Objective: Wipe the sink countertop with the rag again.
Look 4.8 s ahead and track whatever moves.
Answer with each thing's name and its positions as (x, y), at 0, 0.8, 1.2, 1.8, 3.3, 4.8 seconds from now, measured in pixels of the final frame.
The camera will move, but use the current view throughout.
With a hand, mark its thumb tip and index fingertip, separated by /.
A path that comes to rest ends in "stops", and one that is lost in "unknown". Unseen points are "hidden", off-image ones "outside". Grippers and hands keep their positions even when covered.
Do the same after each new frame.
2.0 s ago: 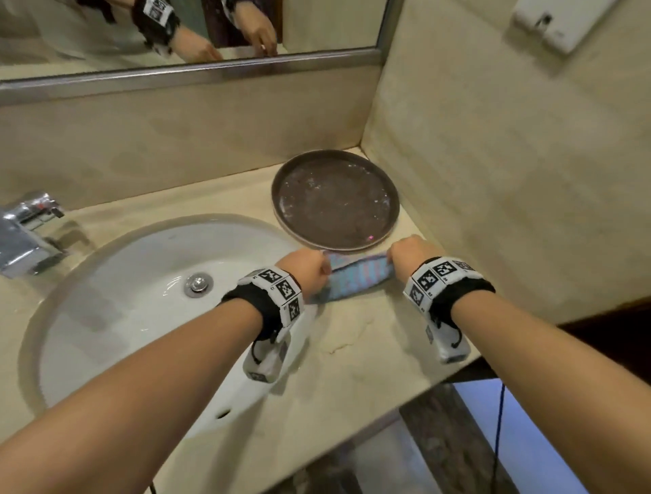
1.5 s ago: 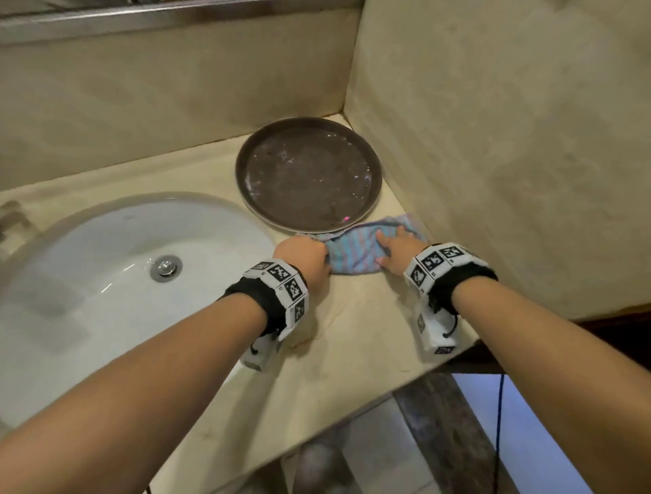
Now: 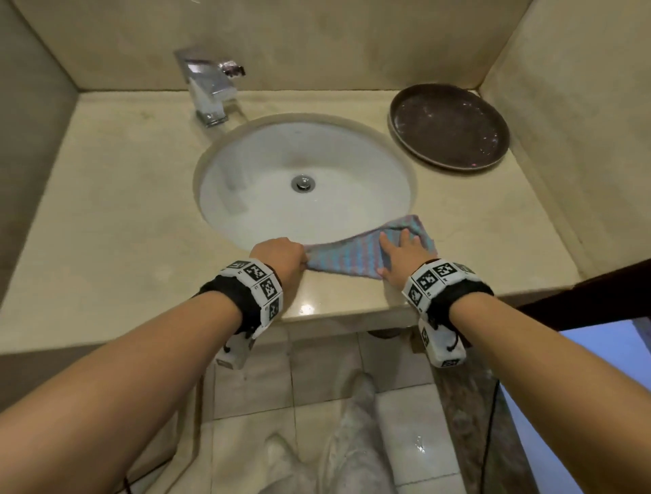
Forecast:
blue and pink striped rag: (360, 253) (150, 266) (121, 220) (117, 139) (191, 138) (338, 115)
left hand: (304, 261)/(302, 261) (88, 303)/(96, 303) (94, 246)/(78, 255) (99, 158)/(85, 166) (178, 155)/(183, 160) (296, 131)/(303, 125)
right hand: (380, 265)/(384, 229) (184, 287)/(179, 245) (154, 237)/(145, 203) (138, 161)/(134, 133) (223, 150)/(209, 134) (381, 125)/(368, 126)

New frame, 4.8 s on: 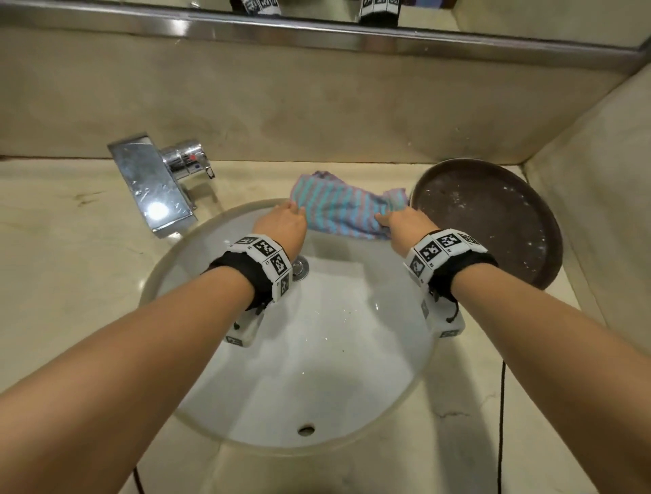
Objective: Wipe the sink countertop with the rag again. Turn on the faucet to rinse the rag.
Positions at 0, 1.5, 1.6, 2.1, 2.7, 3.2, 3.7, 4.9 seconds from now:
blue and pink striped rag: (344, 208) (537, 364) (530, 373) (457, 427) (372, 477) outside (128, 417) (187, 283)
left hand: (287, 228)/(297, 213) (499, 368)/(518, 362) (494, 380)/(514, 373) (419, 448)/(438, 438) outside outside/(202, 491) (96, 439)/(120, 414) (178, 249)/(190, 251)
right hand: (399, 228)/(381, 220) (568, 400)/(568, 364) (563, 408)/(561, 369) (485, 450)/(490, 429) outside/(408, 458) outside/(265, 475) (170, 435)/(182, 415) (200, 173)/(220, 170)

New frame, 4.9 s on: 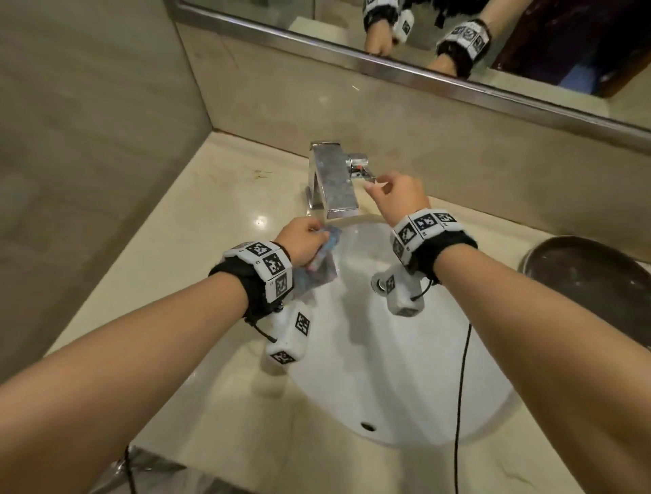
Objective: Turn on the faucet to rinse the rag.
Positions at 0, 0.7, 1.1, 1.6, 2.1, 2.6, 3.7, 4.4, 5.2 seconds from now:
blue and pink striped rag: (321, 260) (330, 256) (334, 261) (335, 261) (348, 257) (333, 265) (345, 262) stops
left hand: (326, 232)/(333, 236) (337, 228)/(337, 225) (334, 233)/(336, 229) (330, 231)/(340, 231) (338, 237)/(339, 230) (323, 237)/(331, 230) (328, 243)/(325, 215) (328, 238)/(322, 233) (338, 233)/(333, 219)
right hand: (367, 180)/(375, 182) (372, 174)/(370, 174) (375, 181)/(383, 186) (333, 245)/(338, 234) (352, 222)/(355, 222) (346, 227)/(333, 215) (337, 241)/(332, 222) (350, 240)/(351, 242) (327, 246)/(332, 212)

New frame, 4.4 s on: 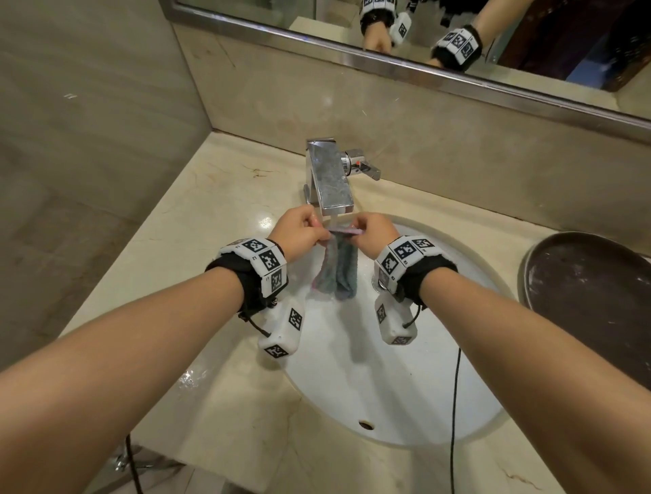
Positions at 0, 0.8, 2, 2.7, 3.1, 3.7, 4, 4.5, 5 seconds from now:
left hand: (324, 236)/(317, 230) (334, 231)/(329, 216) (336, 251)/(329, 236) (320, 246)/(319, 237) (333, 242)/(327, 232) (321, 245)/(324, 233) (332, 232)/(329, 220) (323, 233)/(327, 228) (328, 239)/(321, 235)
right hand: (347, 238)/(347, 239) (323, 244)/(329, 209) (329, 244)/(333, 236) (344, 237)/(344, 240) (327, 237)/(329, 222) (340, 225)/(335, 219) (332, 233)/(328, 214) (349, 237)/(344, 234) (335, 242)/(329, 238)

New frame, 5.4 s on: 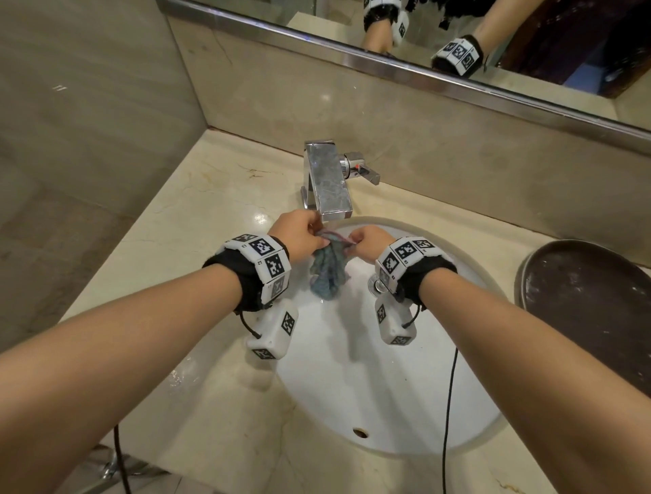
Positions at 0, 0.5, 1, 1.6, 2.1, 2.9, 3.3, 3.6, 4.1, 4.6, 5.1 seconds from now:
blue and pink striped rag: (329, 265) (326, 269) (328, 265) (339, 267) (342, 261) (341, 262) (334, 262) (332, 264) (338, 264) (336, 260) (327, 263)
left hand: (327, 238)/(322, 231) (329, 242)/(322, 225) (322, 227)/(323, 226) (328, 242)/(325, 217) (325, 230)/(332, 225) (323, 236)/(321, 226) (331, 232)/(334, 226) (319, 241)/(322, 242) (334, 237)/(325, 222) (322, 237)/(324, 236) (327, 239)/(322, 227)
right hand: (346, 252)/(343, 252) (326, 241)/(322, 229) (330, 250)/(331, 237) (336, 248)/(327, 227) (350, 261)/(350, 255) (328, 233)/(332, 227) (344, 241)/(335, 237) (346, 236)/(338, 238) (327, 236)/(325, 230) (354, 246)/(354, 249) (327, 238)/(323, 225)

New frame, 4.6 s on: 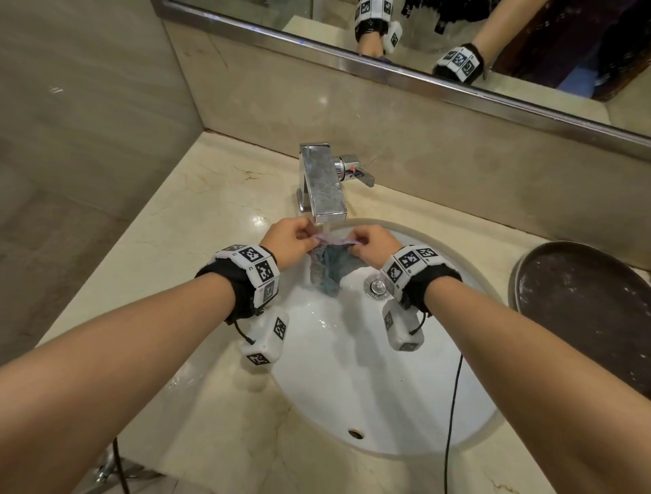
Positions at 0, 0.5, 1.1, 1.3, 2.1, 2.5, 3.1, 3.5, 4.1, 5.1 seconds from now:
left hand: (317, 238)/(319, 237) (322, 240)/(317, 228) (316, 232)/(313, 231) (318, 241)/(315, 238) (331, 230)/(328, 228) (316, 251)/(313, 247) (326, 237)/(325, 224) (324, 256)/(319, 240) (330, 237)/(333, 228) (318, 247)/(317, 244)
right hand: (350, 248)/(349, 251) (322, 240)/(318, 227) (334, 244)/(332, 248) (342, 229)/(330, 232) (328, 232)/(328, 241) (339, 236)/(341, 233) (338, 255)/(335, 244) (335, 232)/(335, 236) (331, 256)/(328, 231) (327, 262)/(331, 247)

